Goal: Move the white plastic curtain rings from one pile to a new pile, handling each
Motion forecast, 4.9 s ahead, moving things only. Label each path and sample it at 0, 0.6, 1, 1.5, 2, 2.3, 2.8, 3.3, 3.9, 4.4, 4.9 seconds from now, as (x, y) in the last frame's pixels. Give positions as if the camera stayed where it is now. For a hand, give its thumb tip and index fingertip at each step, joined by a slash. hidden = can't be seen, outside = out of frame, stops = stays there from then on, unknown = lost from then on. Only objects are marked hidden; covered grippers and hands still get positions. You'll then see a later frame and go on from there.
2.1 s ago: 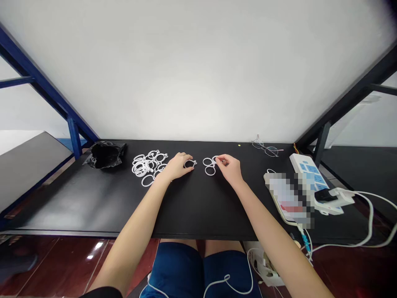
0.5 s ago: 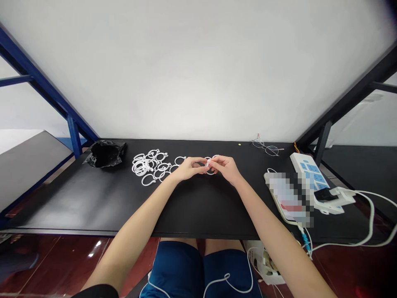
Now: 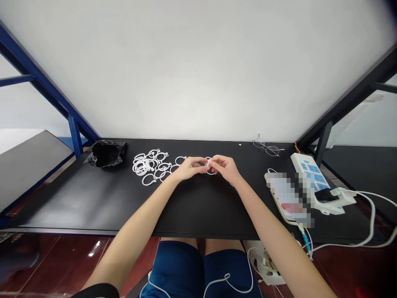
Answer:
white plastic curtain ring: (208, 165) (212, 161) (221, 163) (219, 169) stops
white plastic curtain ring: (180, 161) (180, 161) (182, 160) (184, 159) (191, 160) (199, 160) (202, 161) hidden hidden hidden hidden
left hand: (209, 168)/(210, 164) (205, 160)/(204, 154) (183, 159)/(187, 149) (185, 162)/(190, 156) (194, 163)/(197, 155) (205, 164)/(203, 155) (209, 164)/(208, 158) (205, 161)/(202, 172) (205, 163)/(201, 174) (206, 164)/(202, 176) (207, 165)/(204, 176)
right hand: (210, 162)/(209, 164) (216, 156)/(217, 158) (225, 158)/(225, 160) (222, 159)/(223, 161) (219, 157)/(219, 161) (208, 163)/(209, 160) (209, 162)/(209, 163) (206, 164)/(205, 167) (206, 161)/(209, 174) stops

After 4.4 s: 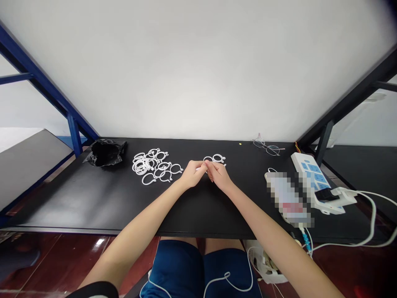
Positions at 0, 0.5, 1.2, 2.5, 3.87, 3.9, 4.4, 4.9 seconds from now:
white plastic curtain ring: hidden hidden (217, 157) (215, 168) hidden hidden hidden hidden
white plastic curtain ring: (176, 169) (176, 169) (176, 169) (179, 168) (207, 166) stops
left hand: (206, 163)/(202, 175) (207, 164)/(205, 175) (210, 164)/(207, 160) (179, 165)/(183, 163) (213, 173)/(212, 164) stops
right hand: (207, 161)/(211, 174) (209, 160)/(210, 175) (225, 150)/(227, 164) (224, 154)/(231, 165) (209, 162)/(214, 164) stops

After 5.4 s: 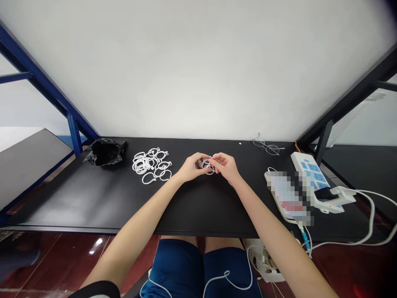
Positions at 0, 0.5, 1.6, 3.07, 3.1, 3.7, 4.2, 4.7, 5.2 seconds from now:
white plastic curtain ring: (207, 164) (216, 154) hidden hidden hidden hidden hidden hidden hidden
left hand: (211, 170)/(210, 159) (207, 167)/(208, 164) (183, 161)/(183, 158) (210, 165)/(208, 164) (210, 165)/(208, 164) (207, 163)/(209, 161) (206, 165)/(207, 164) (205, 164)/(207, 164) (205, 162)/(208, 163)
right hand: (209, 160)/(212, 162) (220, 153)/(222, 155) (233, 152)/(240, 161) (211, 166)/(207, 162) (210, 167)/(206, 163) (206, 165)/(206, 162) stops

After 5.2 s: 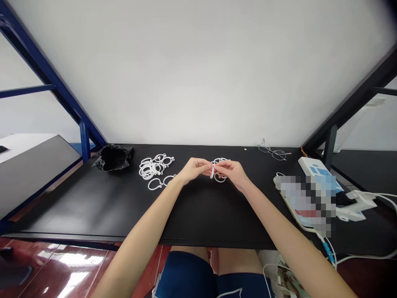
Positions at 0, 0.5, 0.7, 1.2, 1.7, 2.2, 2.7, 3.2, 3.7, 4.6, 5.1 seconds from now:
white plastic curtain ring: (213, 172) (214, 172) (231, 159) (223, 161) (222, 158) (222, 158) (222, 158) (222, 158) hidden hidden hidden
white plastic curtain ring: (173, 186) (173, 186) (173, 186) (173, 186) (173, 186) (173, 186) (173, 186) (175, 187) (212, 164) (221, 176) hidden
pile of white curtain rings: (154, 167) (154, 167) (154, 167) (154, 167) (154, 167) (154, 168) (165, 170) stops
left hand: (213, 166)/(215, 167) (214, 165)/(214, 167) (208, 158)/(210, 162) (200, 161)/(200, 166) (198, 160)/(204, 164) (171, 158)/(159, 155) (182, 163)/(176, 160) (173, 192)/(178, 192) (209, 169)/(209, 171) (225, 188)/(218, 185) (219, 166)/(221, 175)
right hand: (215, 167)/(215, 167) (215, 166)/(217, 167) (232, 154)/(235, 156) (227, 159)/(229, 160) (230, 157)/(231, 161) (229, 157)/(230, 163) (228, 158)/(230, 163) (227, 158)/(227, 163) (219, 161)/(220, 165) (217, 167)/(226, 179) (217, 167)/(222, 180)

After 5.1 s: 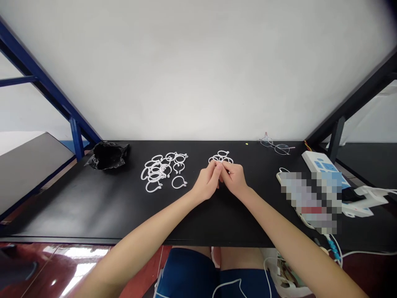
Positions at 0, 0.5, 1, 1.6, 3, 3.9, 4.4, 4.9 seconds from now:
white plastic curtain ring: (178, 182) (178, 182) (178, 182) (178, 182) (211, 174) (213, 167) (212, 169) (213, 172)
left hand: (220, 164)/(222, 173) (220, 171)/(218, 183) (217, 169)/(219, 179) (215, 160)/(214, 165) (212, 170)/(213, 173) (216, 176)/(219, 165) (215, 178)/(218, 168) (215, 180)/(219, 168)
right hand: (218, 165)/(223, 177) (219, 168)/(224, 182) (218, 168)/(223, 181) (217, 160)/(220, 164) (215, 168)/(213, 164) (216, 165)/(214, 163) (215, 167)/(213, 166) (214, 168)/(213, 167)

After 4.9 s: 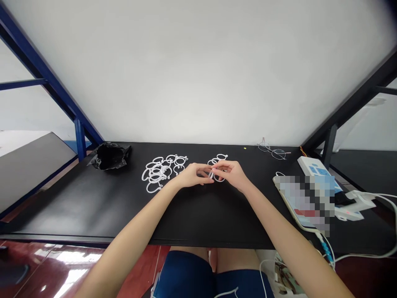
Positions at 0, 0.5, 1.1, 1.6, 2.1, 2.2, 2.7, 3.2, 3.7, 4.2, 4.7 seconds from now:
white plastic curtain ring: (212, 174) (221, 168) (221, 169) hidden hidden hidden hidden hidden hidden hidden hidden
white plastic curtain ring: (179, 161) (181, 161) (184, 159) (203, 171) (208, 170) (213, 170) (210, 173) (210, 172) (207, 171) (205, 167) (223, 157)
left hand: (214, 182)/(218, 170) (184, 162)/(186, 159) (189, 160)/(191, 157) (206, 162)/(205, 163) (207, 162)/(208, 164) (208, 161)/(210, 161) (214, 180)/(218, 172) (214, 178)/(218, 172) (212, 176)/(213, 166) (212, 175)/(212, 163) (185, 160)/(188, 158)
right hand: (213, 171)/(212, 169) (219, 164)/(222, 164) (222, 161)/(223, 162) (206, 179)/(207, 167) (208, 173)/(207, 172) (210, 171)/(209, 170) (211, 169)/(210, 171) (211, 169)/(211, 171) (210, 171)/(209, 168) (211, 170)/(209, 168) (229, 158)/(229, 157)

